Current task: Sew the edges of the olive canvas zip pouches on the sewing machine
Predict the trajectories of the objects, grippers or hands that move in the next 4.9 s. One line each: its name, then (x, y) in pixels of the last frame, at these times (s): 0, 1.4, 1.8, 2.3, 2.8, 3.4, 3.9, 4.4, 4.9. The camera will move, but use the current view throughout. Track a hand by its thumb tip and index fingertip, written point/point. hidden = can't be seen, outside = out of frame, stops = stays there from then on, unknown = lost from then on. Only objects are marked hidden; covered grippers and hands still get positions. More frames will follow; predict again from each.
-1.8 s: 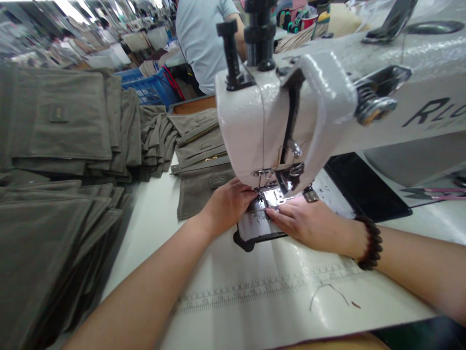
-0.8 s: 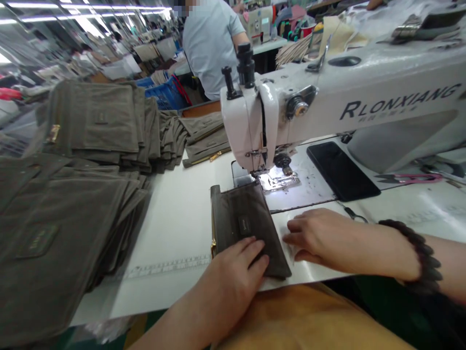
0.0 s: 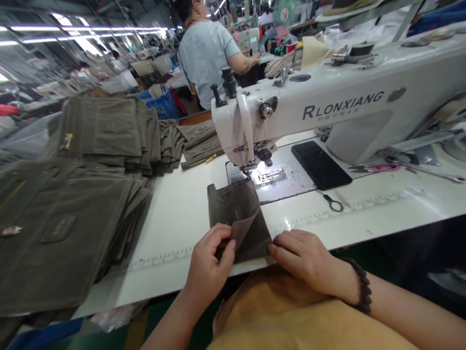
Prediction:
olive canvas zip pouch: (237, 222) (238, 222) (239, 222) (237, 218) (234, 208) (230, 188) (224, 177) (221, 169) (220, 166)
left hand: (237, 239)/(242, 241) (261, 261)/(263, 253) (261, 264)/(264, 255) (249, 266)/(262, 250) (251, 246)/(260, 237) (244, 214)/(251, 211) (240, 196)/(246, 194) (238, 186)/(244, 183) (238, 183)/(243, 182)
right hand: (276, 255)/(272, 256) (283, 260)/(282, 268) (285, 254)/(275, 249) (283, 253)/(278, 258) (273, 242)/(270, 246) (269, 222)/(267, 224) (257, 199)/(258, 199) (256, 196)/(256, 195) (256, 195)/(256, 195)

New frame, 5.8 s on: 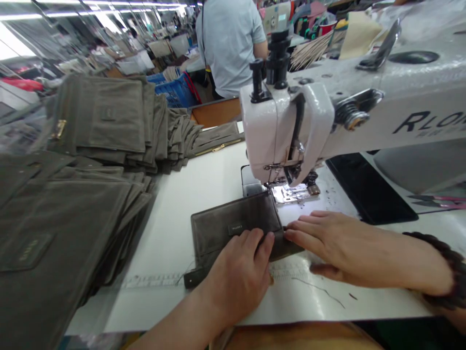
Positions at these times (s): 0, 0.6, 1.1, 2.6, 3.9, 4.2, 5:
olive canvas zip pouch: (234, 236) (236, 234) (233, 219) (228, 194) (228, 188) stops
left hand: (266, 262)/(273, 236) (271, 256)/(282, 239) (269, 233)/(276, 221) (255, 204)/(267, 196) (260, 201)/(263, 201) (260, 201)/(263, 199) (261, 200)/(266, 197)
right hand: (302, 255)/(290, 243) (307, 265)/(307, 263) (293, 236)/(293, 238) unknown

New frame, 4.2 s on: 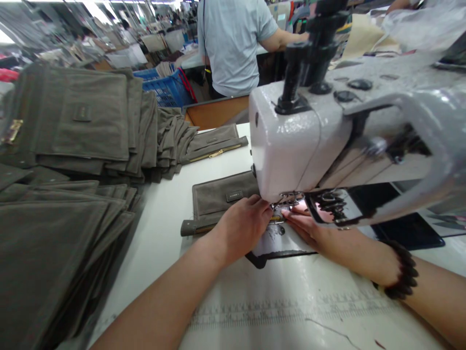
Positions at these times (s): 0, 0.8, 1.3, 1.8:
olive canvas zip pouch: (227, 202) (228, 204) (237, 272) (240, 281)
left hand: (266, 219)/(269, 215) (267, 218)/(272, 213) (281, 334)/(288, 310) (290, 345)/(295, 315)
right hand: (297, 216)/(285, 217) (294, 219)/(284, 217) (305, 266)/(308, 258) (303, 270)/(289, 258)

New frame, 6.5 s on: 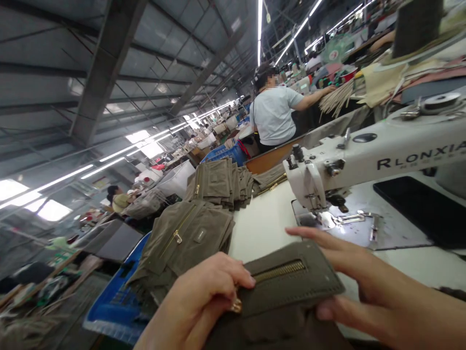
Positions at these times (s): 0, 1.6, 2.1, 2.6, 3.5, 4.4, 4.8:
olive canvas zip pouch: (280, 306) (297, 269) (295, 268) (292, 266) (305, 294) (306, 286) (302, 280)
left hand: (225, 291)/(227, 312) (306, 230)/(302, 243) (306, 236)/(304, 241) (301, 231)/(297, 239) (302, 251)/(300, 242) (306, 242)/(299, 242) (306, 238)/(297, 240)

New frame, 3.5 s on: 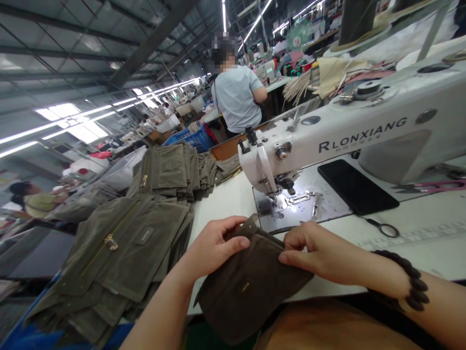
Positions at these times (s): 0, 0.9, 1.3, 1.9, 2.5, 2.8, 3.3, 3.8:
olive canvas zip pouch: (251, 282) (254, 272) (251, 267) (251, 262) (249, 263) (249, 259) (251, 262) (251, 264)
left hand: (251, 240)/(252, 229) (256, 229)/(252, 229) (257, 225)/(251, 227) (251, 222)/(244, 226) (254, 224)/(248, 224) (254, 220)/(250, 221) (256, 221)/(255, 221) (260, 221)/(262, 220)
right hand: (279, 260)/(301, 267) (281, 250)/(300, 251) (279, 245)/(299, 245) (288, 248)/(294, 246) (288, 252)/(295, 250) (288, 251)/(296, 247) (294, 261)/(282, 251) (293, 257)/(270, 237)

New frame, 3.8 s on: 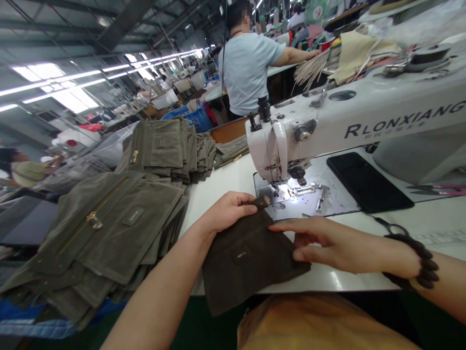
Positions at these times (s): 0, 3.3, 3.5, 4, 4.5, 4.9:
olive canvas zip pouch: (249, 256) (254, 214) (254, 213) (246, 202) stops
metal swing-away seam guide: (320, 200) hidden hidden (316, 203) (312, 201) (292, 191)
left hand: (263, 212)/(264, 210) (268, 180)/(273, 182) (265, 179)/(271, 181) (275, 207)/(271, 201) (261, 194)/(263, 204) (262, 195)/(261, 207)
right hand: (296, 252)/(271, 229) (284, 208)/(277, 205) (285, 207)/(276, 203) (321, 211)/(306, 203) (310, 205)/(311, 199) (293, 195)/(297, 191)

